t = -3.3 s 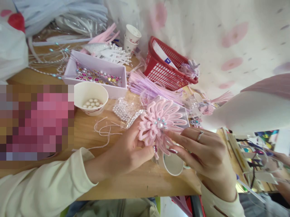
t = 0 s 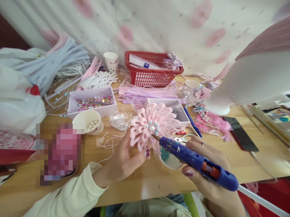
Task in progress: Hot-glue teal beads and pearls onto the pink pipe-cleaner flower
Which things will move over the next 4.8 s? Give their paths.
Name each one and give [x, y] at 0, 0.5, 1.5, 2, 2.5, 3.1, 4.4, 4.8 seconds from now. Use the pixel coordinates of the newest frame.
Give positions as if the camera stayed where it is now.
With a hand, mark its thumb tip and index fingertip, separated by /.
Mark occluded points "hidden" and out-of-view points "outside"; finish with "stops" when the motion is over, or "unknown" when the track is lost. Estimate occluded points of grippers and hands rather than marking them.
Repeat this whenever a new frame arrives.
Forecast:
pink pipe-cleaner flower: [154, 127] [154, 128] [153, 128] [154, 127] [144, 124] [144, 123] [143, 121] [144, 121]
blue hot glue gun: [197, 162] [197, 165] [196, 173] hidden [277, 170] [234, 153] stops
left hand: [151, 149]/[151, 131] [153, 149]/[151, 128] [151, 150]/[151, 132] [149, 150]/[149, 132] [143, 146]/[138, 128] [142, 144]/[138, 124] [142, 138]/[141, 126] [144, 138]/[143, 125]
right hand: [181, 168]/[187, 164] [179, 170]/[188, 165] [177, 170]/[185, 166] [188, 182]/[190, 172] [246, 158]/[240, 162] unknown

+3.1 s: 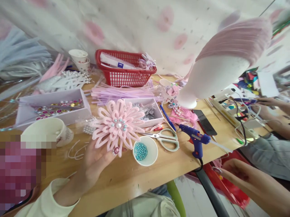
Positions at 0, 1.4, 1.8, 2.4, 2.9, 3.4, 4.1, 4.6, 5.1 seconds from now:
left hand: [117, 147]/[111, 126] [115, 141]/[113, 128] [116, 140]/[116, 126] [117, 141]/[116, 125] [120, 146]/[117, 128] [119, 146]/[114, 127] [120, 147]/[117, 130] [119, 148]/[116, 134] [119, 147]/[118, 130]

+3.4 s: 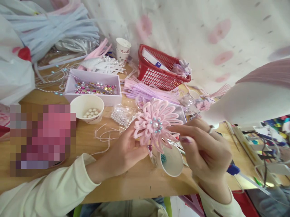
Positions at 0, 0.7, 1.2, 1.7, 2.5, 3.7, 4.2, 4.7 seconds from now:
blue hot glue gun: [232, 169] [232, 169] [232, 169] [232, 169] [232, 169] [232, 169] [216, 162] [242, 176]
left hand: [155, 145]/[157, 124] [155, 146]/[158, 128] [155, 146]/[158, 132] [153, 145]/[155, 128] [153, 147]/[156, 124] [152, 147]/[153, 129] [150, 146]/[152, 131] [150, 147]/[148, 127]
right hand: [176, 135]/[167, 131] [175, 156]/[158, 132] [175, 157]/[156, 132] unknown

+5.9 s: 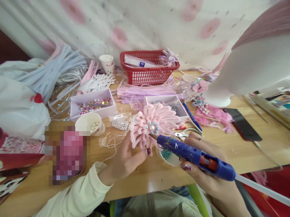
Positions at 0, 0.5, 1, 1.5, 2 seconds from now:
left hand: [154, 147]/[151, 129] [154, 148]/[151, 128] [154, 148]/[151, 128] [152, 149]/[152, 132] [150, 149]/[150, 136]

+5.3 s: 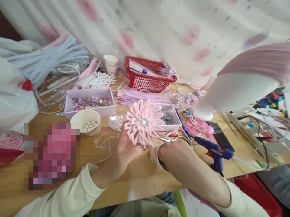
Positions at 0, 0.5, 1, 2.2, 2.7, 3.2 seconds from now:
pink pipe-cleaner flower: [143, 122] [142, 126] [142, 128] [144, 128] stops
left hand: [143, 144]/[140, 126] [131, 122]/[139, 123] [124, 119]/[139, 120] [132, 121]/[149, 124] [132, 123]/[146, 127] [133, 123]/[148, 127]

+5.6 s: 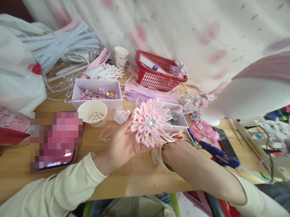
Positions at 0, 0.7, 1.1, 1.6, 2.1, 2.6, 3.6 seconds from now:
left hand: [134, 116]/[147, 119] [135, 117]/[150, 118] [134, 115]/[152, 117] stops
right hand: [177, 158]/[170, 167] [182, 155]/[175, 164] [164, 132]/[161, 134] [156, 127]/[150, 127] [171, 138]/[154, 130] [171, 138]/[154, 128] [171, 134]/[156, 126]

